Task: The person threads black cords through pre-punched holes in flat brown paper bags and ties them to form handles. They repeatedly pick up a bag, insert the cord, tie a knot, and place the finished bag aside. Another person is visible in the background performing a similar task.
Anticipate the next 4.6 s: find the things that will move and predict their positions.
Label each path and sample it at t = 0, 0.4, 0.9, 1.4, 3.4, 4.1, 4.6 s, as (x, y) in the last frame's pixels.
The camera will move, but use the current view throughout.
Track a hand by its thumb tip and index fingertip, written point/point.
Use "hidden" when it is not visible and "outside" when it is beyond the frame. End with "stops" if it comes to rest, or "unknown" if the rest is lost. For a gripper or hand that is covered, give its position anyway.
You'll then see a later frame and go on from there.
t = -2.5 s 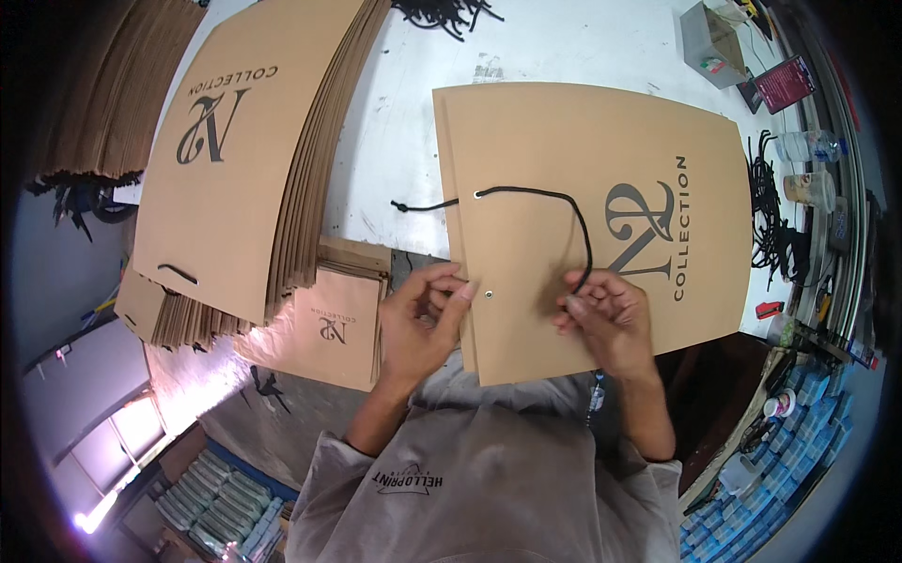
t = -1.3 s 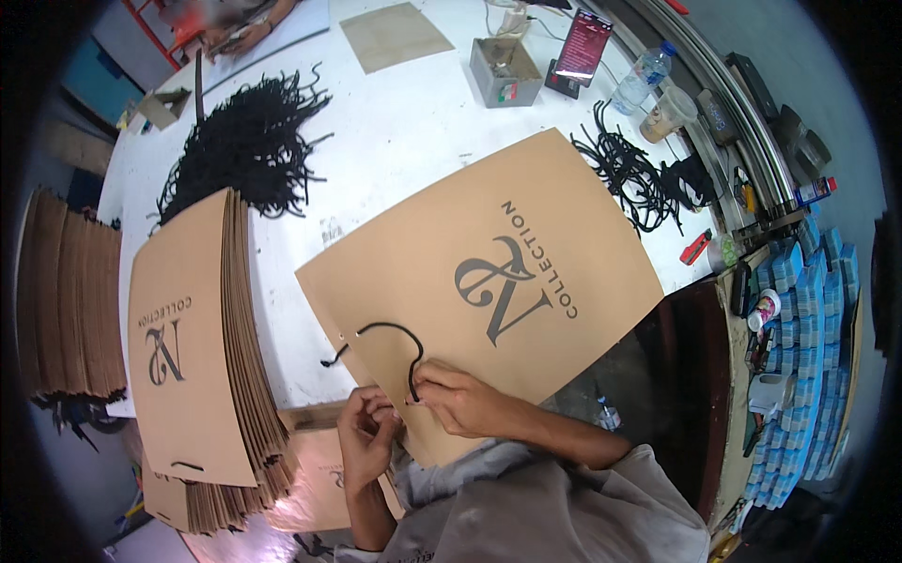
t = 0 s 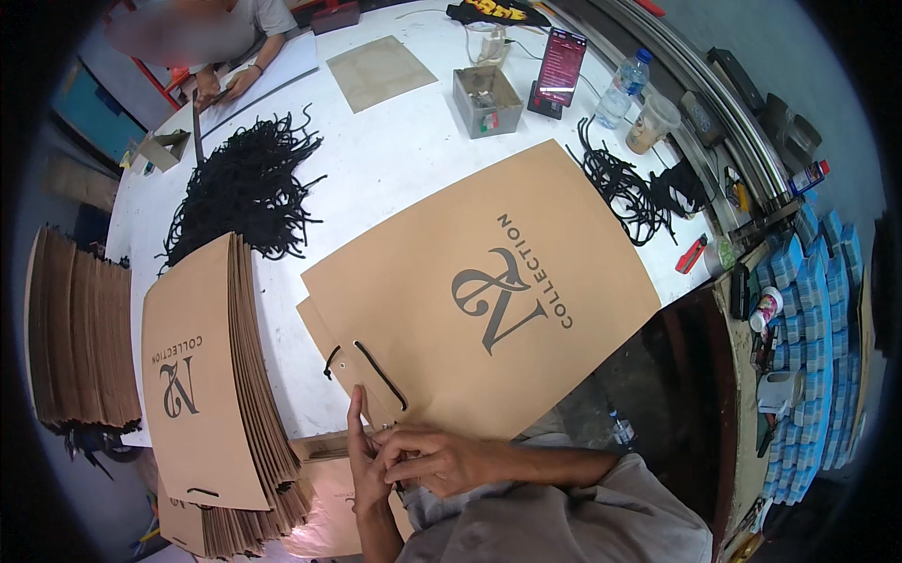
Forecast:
brown paper bag with logo: (479, 296) (480, 306) (479, 308) (479, 305) (466, 321) stops
black cord: (379, 373) (373, 367) (371, 365) (372, 366) (408, 472) (414, 472) (420, 478)
black cord: hidden hidden hidden hidden (523, 255) (526, 332) (529, 342)
left hand: (395, 430)/(351, 388) (392, 435)/(352, 402) (373, 429)/(367, 437) (369, 434)/(376, 433) (345, 355)/(283, 309) (360, 391)/(349, 389) (381, 400)/(358, 383)
right hand: (408, 479)/(387, 481) (392, 433)/(388, 427) (391, 428)/(388, 423) (394, 427)/(391, 425) (548, 289)/(549, 284) (426, 412)/(414, 405) (428, 394)/(417, 389)

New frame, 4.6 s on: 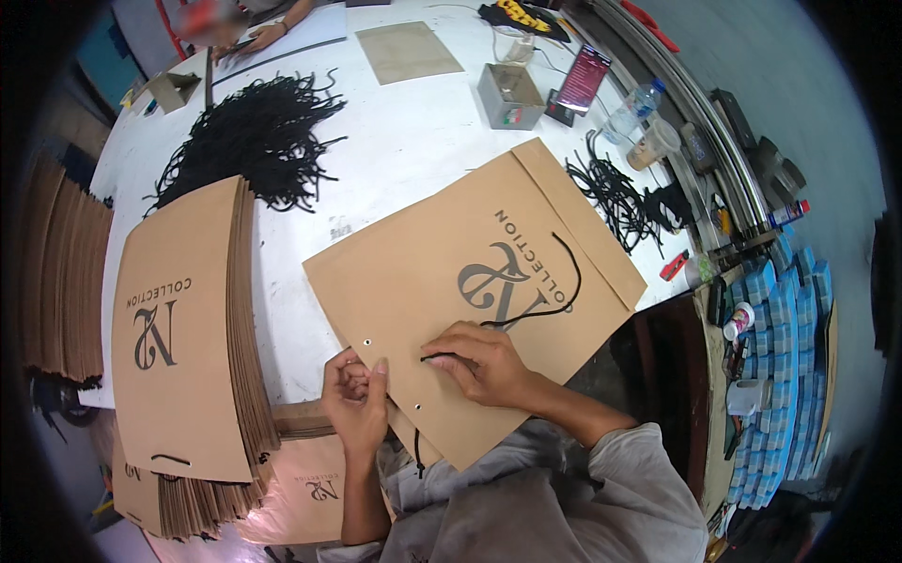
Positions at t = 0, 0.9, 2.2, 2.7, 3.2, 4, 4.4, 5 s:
brown paper bag with logo: (476, 293) (467, 295) (496, 292) (485, 292) (485, 290) (474, 302) (455, 305) (453, 308)
black cord: (543, 314) (503, 320) (439, 316) (438, 317) (436, 317) (428, 290) (432, 295) (401, 334)
left hand: (382, 365)/(357, 346) (367, 362)/(357, 342) (357, 372)/(338, 341) (342, 373)/(324, 354) (330, 397)/(333, 389) (403, 390)/(374, 361) (405, 398)/(388, 363) (364, 412)/(352, 399)
right hand: (437, 359)/(428, 353) (387, 345)/(384, 341) (357, 397)/(350, 383) (363, 372)/(355, 367) (361, 377)/(357, 372) (481, 371)/(473, 356) (433, 384)/(430, 374) (432, 391)/(424, 366)

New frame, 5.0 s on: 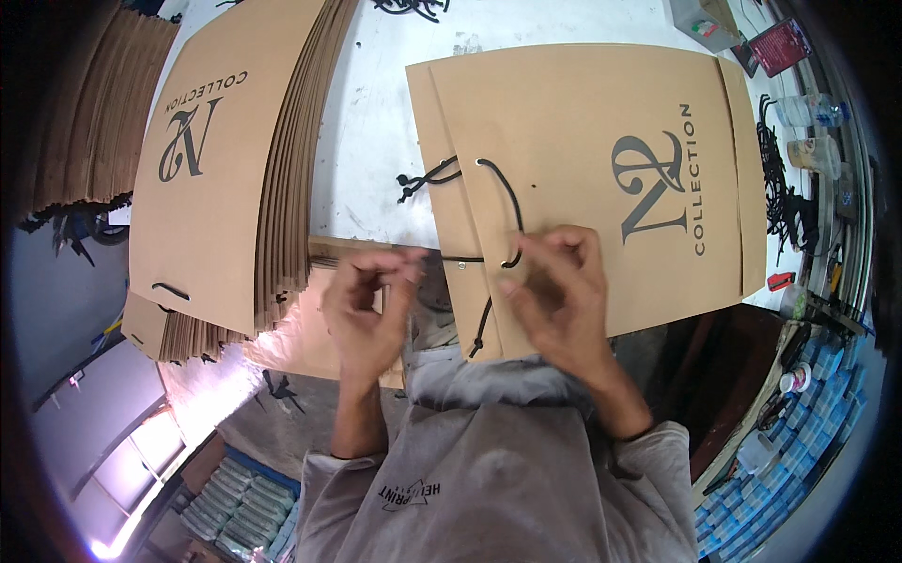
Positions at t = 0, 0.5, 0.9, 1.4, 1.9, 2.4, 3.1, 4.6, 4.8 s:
brown paper bag with logo: (592, 190) (592, 190) (591, 191) (595, 188) (592, 184) (586, 189) (591, 192) (499, 143) (114, 62)
black cord: (510, 194) (514, 188) (504, 190) (531, 188) (500, 207) (494, 198) (492, 199) (330, 262) hidden
left hand: (426, 276)/(417, 255) (453, 315)/(453, 282) (383, 335)/(420, 294) (431, 275)/(488, 249) (478, 296)/(490, 238) (452, 275)/(445, 274) (491, 284)/(489, 262) (263, 268)/(261, 279) unknown
right hand: (518, 279)/(524, 246) (483, 303)/(475, 279) (459, 299)/(456, 276) (502, 309)/(497, 291) (466, 377)/(450, 372) (483, 280)/(477, 264) (499, 265)/(489, 264) (740, 271)/(744, 242) (749, 276)/(752, 252)

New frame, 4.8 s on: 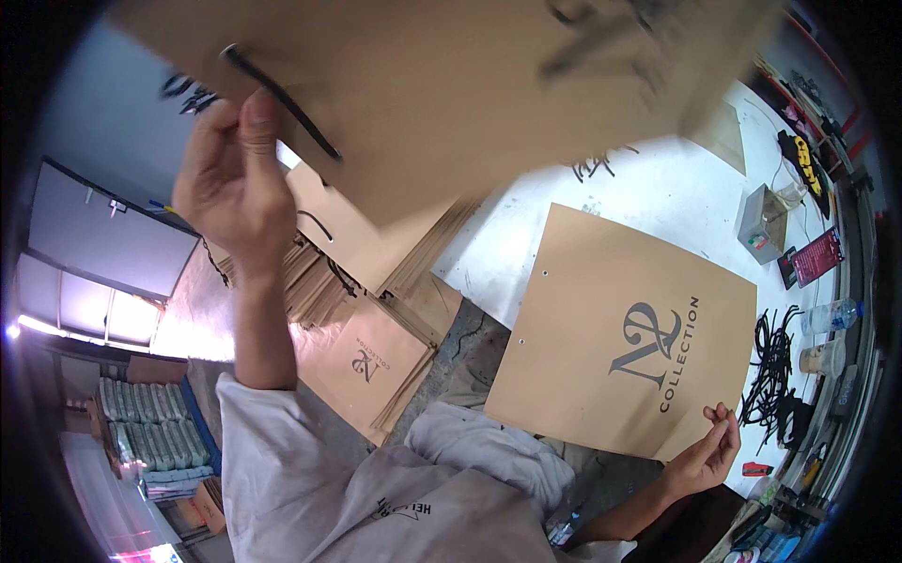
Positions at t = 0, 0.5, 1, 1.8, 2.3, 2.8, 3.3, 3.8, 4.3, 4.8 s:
brown paper bag with logo: (451, 84) (407, 167) (395, 164) (403, 170) stops
black cord: (282, 99) (296, 222) (316, 218) stops
black cord: hidden hidden hidden hidden (690, 350) (650, 363) (638, 355) (632, 352) (583, 332) (613, 336)
left hand: (269, 110)/(271, 112) (278, 241)/(289, 217) (290, 249)/(294, 223) (350, 293)/(330, 273) (517, 320)/(513, 301) (532, 323)/(530, 291) (546, 327)/(549, 293) (541, 310)/(551, 291) (507, 304)/(514, 292) (536, 297)/(552, 280)
right hand: (721, 430)/(729, 413) (713, 438)/(716, 427) (743, 408)/(750, 407) (782, 393)/(780, 390) (661, 405)/(662, 400) (596, 362)/(598, 342) (577, 319)/(570, 301) (571, 316)/(574, 312) (562, 319)/(566, 302) (545, 341)/(537, 329)

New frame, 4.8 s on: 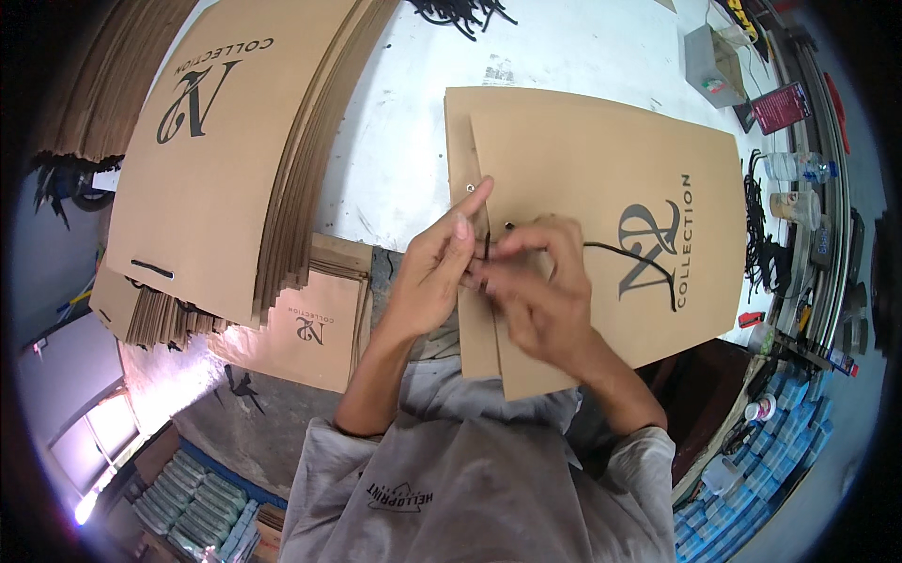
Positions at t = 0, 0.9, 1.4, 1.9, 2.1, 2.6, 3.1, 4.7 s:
brown paper bag with logo: (599, 239) (596, 237) (600, 236) (601, 237) (599, 235) (606, 243) (618, 230) (619, 231)
black cord: (592, 245) (576, 236) (574, 276) (523, 254) (519, 243) (516, 232) (518, 239) (476, 212)
left hand: (468, 222)/(479, 184) (475, 236)/(480, 215) (419, 250)/(420, 242) (481, 298)/(470, 269) (493, 294)/(483, 262) (500, 314)/(500, 271) (421, 273)/(410, 261) (474, 314)/(471, 314)
right hand: (501, 276)/(487, 268) (494, 221)/(485, 218) (469, 237)/(478, 236) (594, 265)/(605, 254) (564, 312)/(570, 301) (534, 324)/(541, 314) (571, 296)/(594, 273) (504, 297)/(503, 278)

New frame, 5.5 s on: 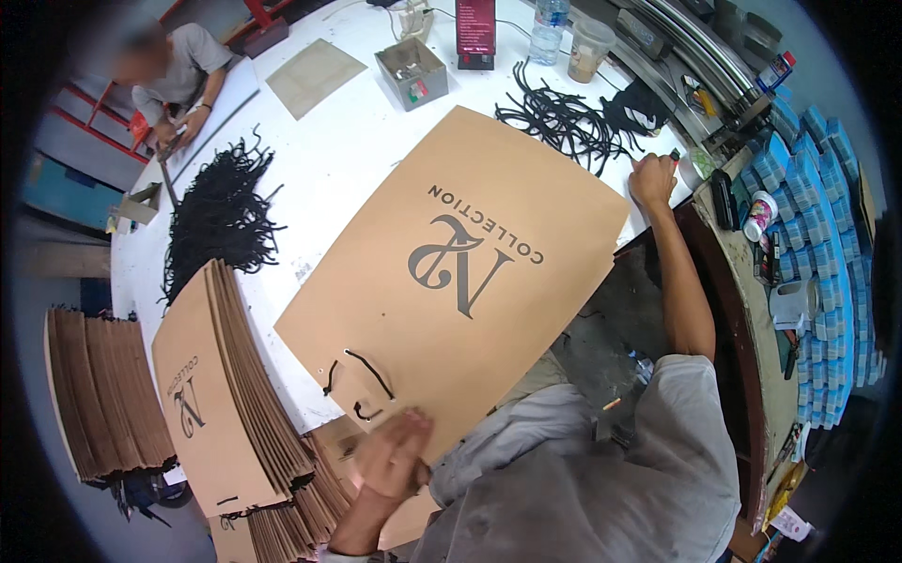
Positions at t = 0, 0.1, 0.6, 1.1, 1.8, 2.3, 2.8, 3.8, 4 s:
brown paper bag with logo: (451, 281) (441, 255) (332, 224) (440, 303) (431, 307) (434, 302) (430, 298) (437, 310) (432, 315)
black cord: (371, 370) (318, 358) (365, 401) (423, 446) stops
black cord: hidden hidden (696, 58) (638, 143) (447, 365) (451, 389) (467, 394) (391, 318) (396, 317)
left hand: (434, 439)/(425, 425) (318, 418)/(306, 404) (172, 366)/(185, 336) (308, 378)/(295, 368) (357, 397)/(345, 391) (367, 389)/(354, 384) (371, 387)/(344, 378) (373, 387)/(342, 368) (362, 390)/(340, 371)
right hand: (639, 161)/(649, 158) (625, 143)/(629, 145) (724, 69)/(721, 53) unknown

